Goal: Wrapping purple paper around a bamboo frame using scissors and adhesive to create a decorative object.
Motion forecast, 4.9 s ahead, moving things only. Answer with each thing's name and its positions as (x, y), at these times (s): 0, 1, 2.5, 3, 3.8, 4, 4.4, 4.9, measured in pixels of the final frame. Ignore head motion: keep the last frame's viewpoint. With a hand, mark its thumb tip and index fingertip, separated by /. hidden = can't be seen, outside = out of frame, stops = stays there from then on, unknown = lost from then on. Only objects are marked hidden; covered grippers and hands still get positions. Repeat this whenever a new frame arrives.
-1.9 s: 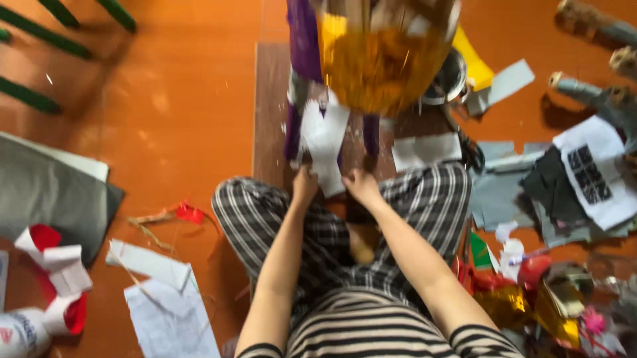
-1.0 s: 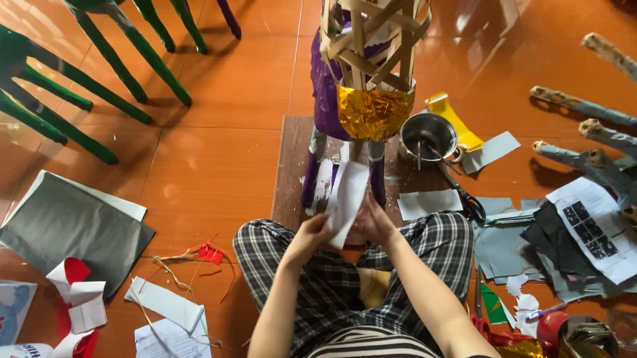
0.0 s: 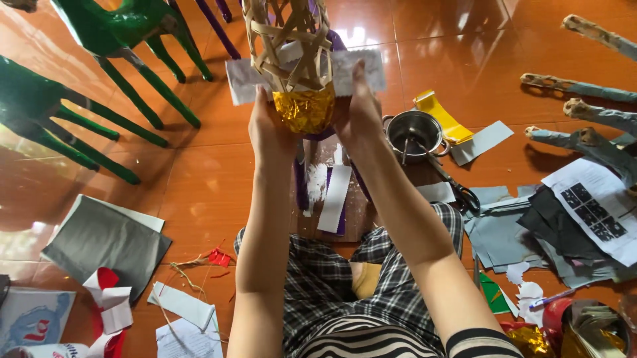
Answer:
bamboo horse frame with purple paper and gold foil: (302, 75) (308, 78) (312, 88) (322, 80) (338, 93) (342, 90) (336, 85) (340, 95)
white-backed purple paper strip: (307, 77) (280, 66) (350, 29) hidden hidden hidden hidden hidden
left hand: (260, 90)/(284, 79) (265, 66)/(290, 64) (307, 35)/(279, 8) (262, 27)/outside (300, 34)/(288, 10) (288, 51)/(255, 9) (317, 177)/(310, 150) (313, 176)/(311, 155)
right hand: (364, 67)/(345, 72) (333, 74)/(329, 51) (318, 31)/(321, 64) (354, 18)/outside (371, 24)/outside (377, 9)/(395, 22) outside/(403, 26) (389, 36)/(401, 51)

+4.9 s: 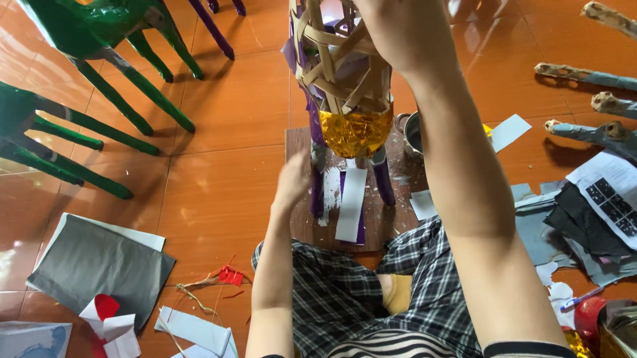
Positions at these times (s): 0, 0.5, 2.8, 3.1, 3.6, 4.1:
bamboo horse frame with purple paper and gold foil: (344, 89) (341, 93) (324, 54) stops
white-backed purple paper strip: (350, 205) (350, 205) (352, 185) (354, 184) (350, 179) (341, 185)
pair of glue chopsticks: hidden hidden (441, 130) (426, 138) (426, 143) (392, 213)
left hand: (316, 174)/(311, 151) (280, 63)/(298, 30) (346, 216)/(334, 214) (345, 214)/(336, 207) (343, 207)/(341, 201) (343, 212)/(342, 208)
right hand: (400, 18)/(413, 34) (463, 105)/(476, 110) (444, 137)/(444, 140) (436, 155)/(433, 151) (434, 164)/(427, 162) (415, 227)/(404, 217)

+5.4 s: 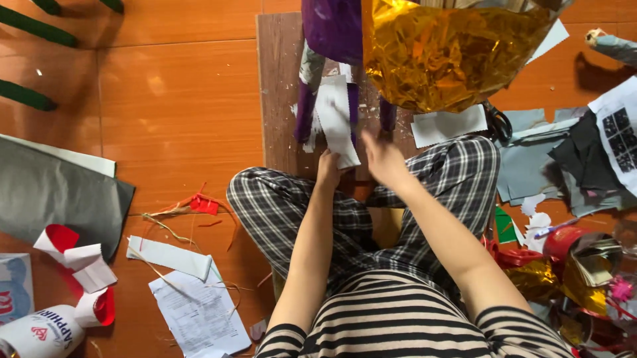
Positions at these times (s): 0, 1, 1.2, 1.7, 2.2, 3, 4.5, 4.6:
bamboo horse frame with purple paper and gold foil: (398, 40) (398, 40) (398, 40) (398, 40) (398, 40) (398, 40) outside outside
white-backed purple paper strip: (336, 121) (344, 118) (345, 117) (346, 119) (344, 120) (354, 164) (298, 14) (297, 8)
pair of glue chopsticks: (362, 137) (383, 175) (382, 182) (390, 183) (502, 75) (464, 66) stops
left hand: (340, 150)/(330, 144) (348, 149)/(341, 146) (338, 138)/(332, 144) (336, 142)/(345, 139) (345, 141)/(334, 138) (338, 182)/(332, 152) (322, 45)/(365, 20) (324, 48)/(361, 17)
right hand: (367, 146)/(361, 131) (399, 196)/(388, 179) (402, 207)/(388, 188) (392, 209)/(401, 195) (481, 119)/(490, 104) (385, 132)/(386, 137) (409, 37)/outside (408, 44)/outside

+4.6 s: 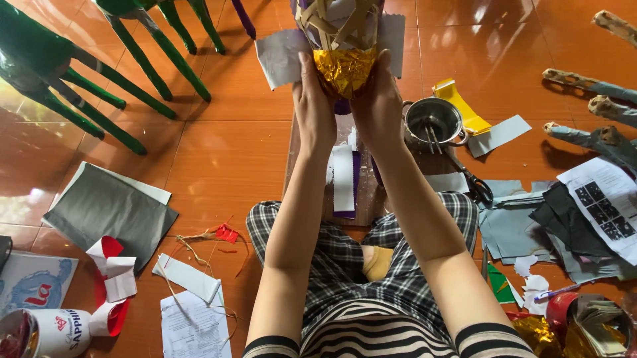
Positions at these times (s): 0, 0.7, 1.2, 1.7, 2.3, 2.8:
bamboo horse frame with purple paper and gold foil: (340, 42) (333, 45) (333, 44) (332, 51) (318, 48) (320, 44)
white-backed purple paper strip: (297, 55) (292, 49) (293, 45) (291, 39) (302, 46) (303, 37)
left hand: (301, 62)/(329, 66) (354, 62)/(350, 63) (353, 60)/(351, 64) (347, 63)/(337, 42) (332, 57)/(305, 41) (303, 51)/(278, 35)
right hand: (354, 81)/(376, 55) (369, 57)/(349, 59) (360, 51)/(378, 2) (352, 53)/outside (338, 11)/outside outside

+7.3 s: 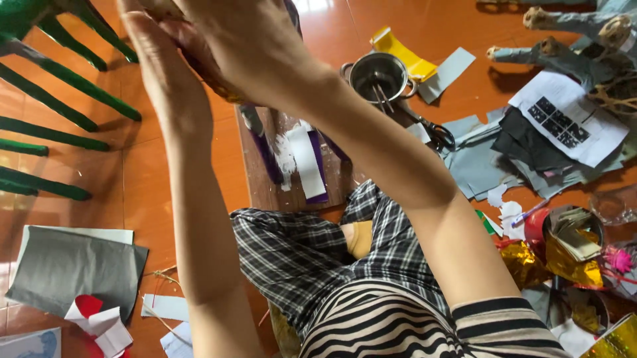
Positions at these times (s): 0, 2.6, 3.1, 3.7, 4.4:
bamboo horse frame with purple paper and gold foil: (224, 60) (236, 114) (208, 134) stops
white-backed purple paper strip: (306, 163) (306, 163) (304, 155) (343, 163) (339, 164)
pair of glue chopsticks: (382, 98) (382, 98) (382, 98) (383, 86) (368, 110)
left hand: (131, 26)/outside (312, 201)/(296, 194) (330, 201)/(315, 189) (330, 199)/(315, 192) (319, 198)/(320, 189)
right hand: (175, 16)/outside (290, 82)/(291, 78) (389, 101)/(398, 89) (408, 104)/(409, 107) (382, 139)/(387, 138)

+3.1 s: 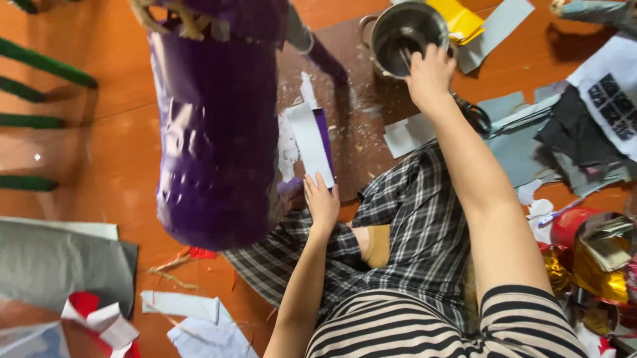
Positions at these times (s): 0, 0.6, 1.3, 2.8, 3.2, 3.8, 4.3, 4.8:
white-backed purple paper strip: (311, 145) (354, 152) (352, 158) stops
white-backed purple paper strip: (324, 139) (324, 139) (324, 139) (277, 184) (282, 176) (288, 174) (299, 167) (282, 177)
pair of glue chopsticks: (407, 60) (410, 65) (391, 98) (299, 158) (300, 158) (298, 143) (326, 206) (341, 199)
left hand: (336, 187)/(320, 174) (336, 182)/(320, 176) (324, 182)/(325, 173) (324, 181)/(318, 175) (327, 182)/(320, 173) (324, 182)/(320, 173) (319, 174)/(321, 171) (312, 170)/(316, 168)
right hand: (407, 73)/(419, 57) (430, 77)/(431, 80) (398, 120)/(402, 118) (327, 161)/(316, 142) (334, 169)/(319, 152) (326, 154)/(320, 134) (367, 227)/(357, 208) (382, 225)/(370, 205)

